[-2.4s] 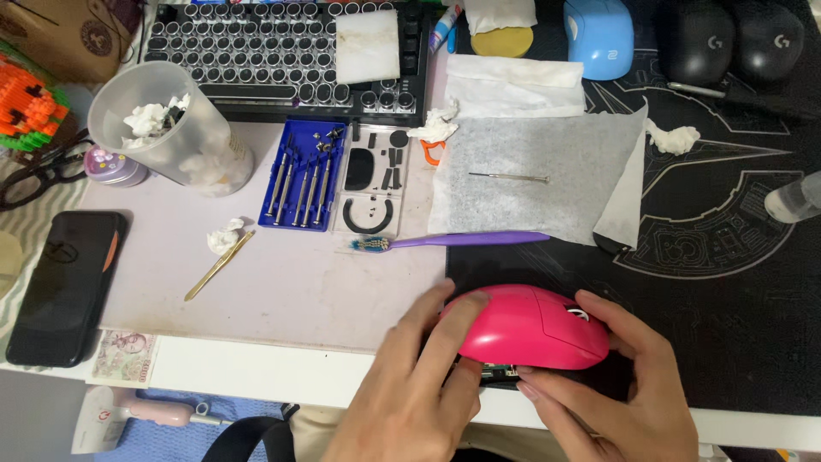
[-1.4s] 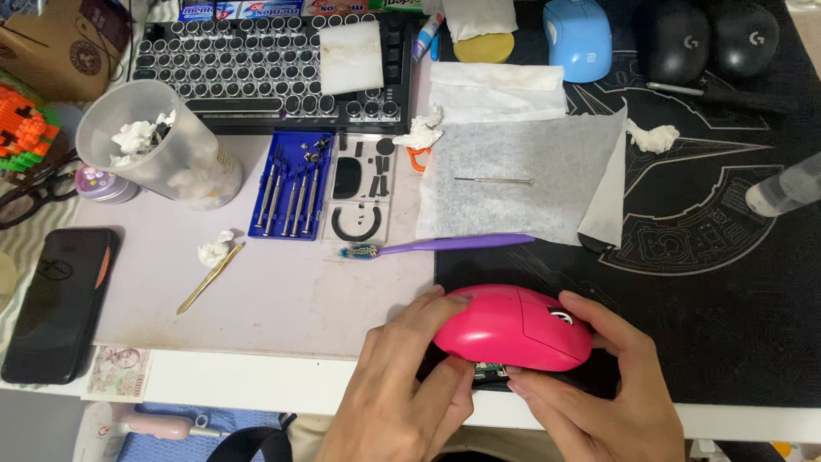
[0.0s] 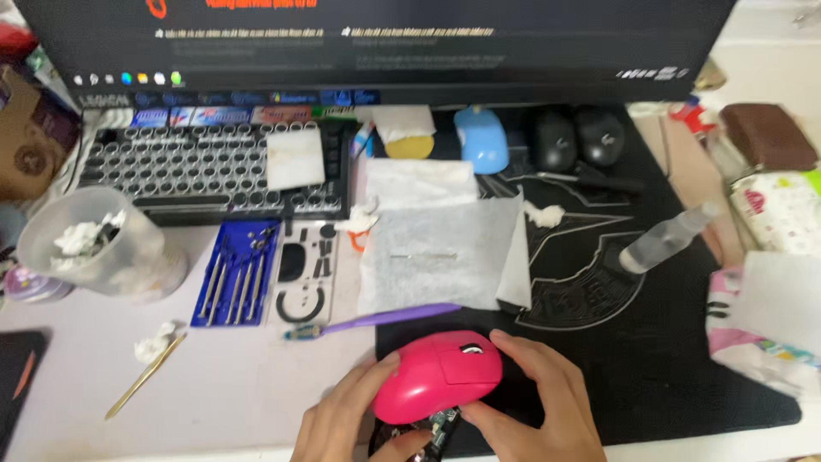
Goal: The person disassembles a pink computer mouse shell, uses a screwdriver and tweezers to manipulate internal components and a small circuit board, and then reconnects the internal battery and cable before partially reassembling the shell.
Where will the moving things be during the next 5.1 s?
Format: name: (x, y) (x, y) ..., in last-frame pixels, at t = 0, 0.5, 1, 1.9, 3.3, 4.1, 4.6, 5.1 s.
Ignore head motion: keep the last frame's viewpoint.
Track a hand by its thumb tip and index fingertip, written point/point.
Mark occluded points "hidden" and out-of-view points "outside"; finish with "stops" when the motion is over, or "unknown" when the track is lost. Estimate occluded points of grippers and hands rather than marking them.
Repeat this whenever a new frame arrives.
pink mouse top shell: (439, 376) (438, 354) (441, 329) (429, 360) (432, 345) (427, 348) (434, 343) (444, 339)
black mouse base with circuit board: (426, 435) (439, 415) (422, 439) (427, 439) (426, 413) (429, 424) (437, 422) (441, 419)
gold tweezers: (145, 376) (145, 376) (145, 376) (563, 414) (507, 431) (501, 412) (505, 414) (508, 426)
left hand: (422, 436)/(395, 356) (425, 418)/(394, 347) (414, 438)/(388, 340) outside/(422, 447) outside/(424, 415) (422, 420)/(427, 413) (439, 406)/(421, 406) (445, 408)/(415, 416)
right hand: (469, 418)/(496, 335) (515, 298)/(489, 273) (240, 381)/(186, 395) (539, 430)/(534, 412) (478, 421)/(463, 421) (473, 415)/(461, 409) (477, 411)/(464, 407) (479, 422)/(460, 426)

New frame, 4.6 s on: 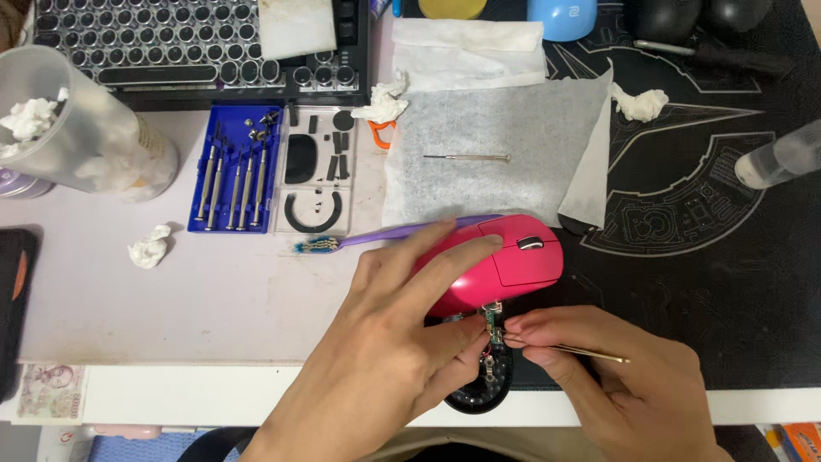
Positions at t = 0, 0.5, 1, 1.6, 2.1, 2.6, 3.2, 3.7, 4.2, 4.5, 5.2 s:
pink mouse top shell: (490, 264) (502, 260) (507, 250) (485, 250) (477, 250) stops
black mouse base with circuit board: (489, 358) (494, 354) (498, 346) (488, 343) (479, 341) (475, 343) (471, 342) (472, 347) stops
gold tweezers: (566, 348) (568, 357) (573, 350) (572, 337) (560, 335) (557, 341) (554, 348) (555, 339) (563, 330) (576, 326) (581, 340)
left hand: (494, 340)/(469, 337) (501, 343)/(461, 347) (507, 332)/(458, 343) (478, 337)/(480, 309) (474, 334)/(481, 298) (470, 334)/(483, 313) (469, 331)/(482, 314) (469, 338)/(482, 318) (466, 338)/(481, 312) (492, 368)/(486, 349) (478, 353)/(490, 346)
right hand: (532, 343)/(516, 337) (534, 355)/(510, 357) (536, 346)/(509, 344) (535, 338)/(518, 339) (528, 338)/(512, 332) (528, 339)/(512, 342) (526, 337)/(512, 345) (522, 335)/(510, 335) (533, 330)/(527, 327) (550, 324)/(536, 317) (545, 342)/(534, 336)

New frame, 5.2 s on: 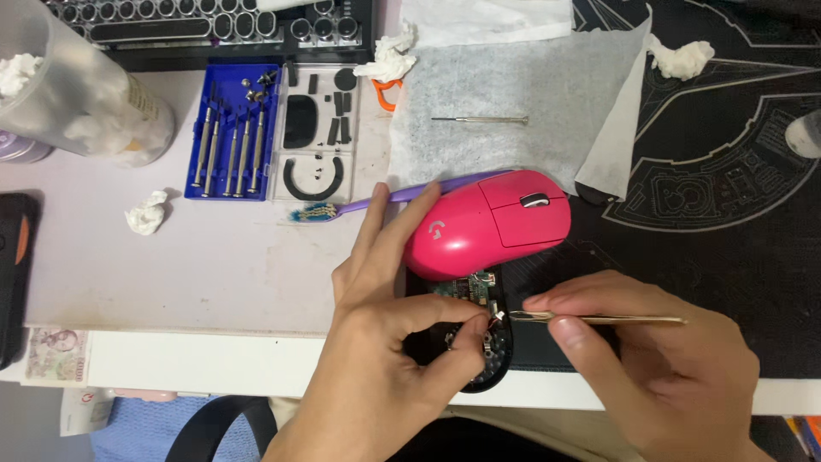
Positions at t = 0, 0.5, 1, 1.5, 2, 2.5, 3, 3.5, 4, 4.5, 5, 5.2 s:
black mouse base with circuit board: (477, 327) (468, 333) (467, 321) (465, 310) (459, 318) (458, 321) (462, 323) (469, 328) (474, 338) (481, 343) stops
gold tweezers: (599, 318) (607, 321) (581, 339) (591, 333) (591, 332) (557, 363) (557, 362) (562, 346) (566, 334) stops
left hand: (484, 329)/(497, 322) (496, 330)/(509, 335) (464, 323)/(475, 312) (492, 334)/(485, 334) (474, 331)/(478, 326) (475, 336)/(481, 329) (476, 334)/(485, 331) (469, 339)/(475, 320) (461, 332)/(456, 325) (478, 324)/(441, 353) (475, 335)/(450, 364) (472, 333)/(449, 362)
right hand: (558, 320)/(546, 313) (563, 318)/(554, 312) (533, 340)/(540, 325) (548, 329)/(543, 319) (544, 328)/(544, 317) (514, 366)/(521, 342) (518, 363)/(520, 339) (530, 349)/(523, 334) (543, 336)/(516, 329) (533, 331)/(505, 325) (536, 321)/(507, 314) (542, 337)/(514, 320)

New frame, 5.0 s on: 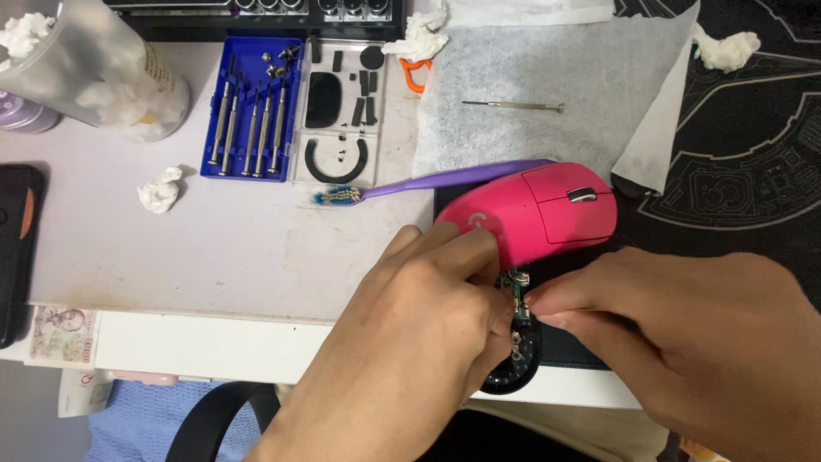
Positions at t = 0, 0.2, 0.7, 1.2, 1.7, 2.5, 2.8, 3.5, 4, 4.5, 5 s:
black mouse base with circuit board: (514, 331) (517, 329) (519, 330) (520, 329) (518, 327) (503, 315) (504, 316) (499, 315) (507, 323) (495, 322) (493, 324)
gold tweezers: (600, 325) (600, 325) (602, 328) (608, 320) (613, 312) (646, 340) (652, 338) (626, 313) (610, 298) (619, 278) (622, 295)
left hand: (507, 321)/(480, 351) (504, 319)/(478, 349) (513, 316)/(492, 352) (508, 316)/(482, 358) (499, 326)/(504, 329) (504, 338)/(509, 337) (505, 334)/(528, 321) (512, 328)/(518, 324) (504, 323)/(527, 312) (474, 308)/(495, 299) (503, 312)/(515, 312)
right hand: (569, 309)/(536, 302) (576, 325)/(545, 308) (558, 326)/(548, 312) (571, 320)/(537, 311) (578, 312)/(556, 304) (602, 351)/(602, 327) (609, 343)/(606, 330) (653, 319)/(588, 343) (524, 315)/(524, 334) (534, 320)/(523, 323) (527, 316)/(515, 326)

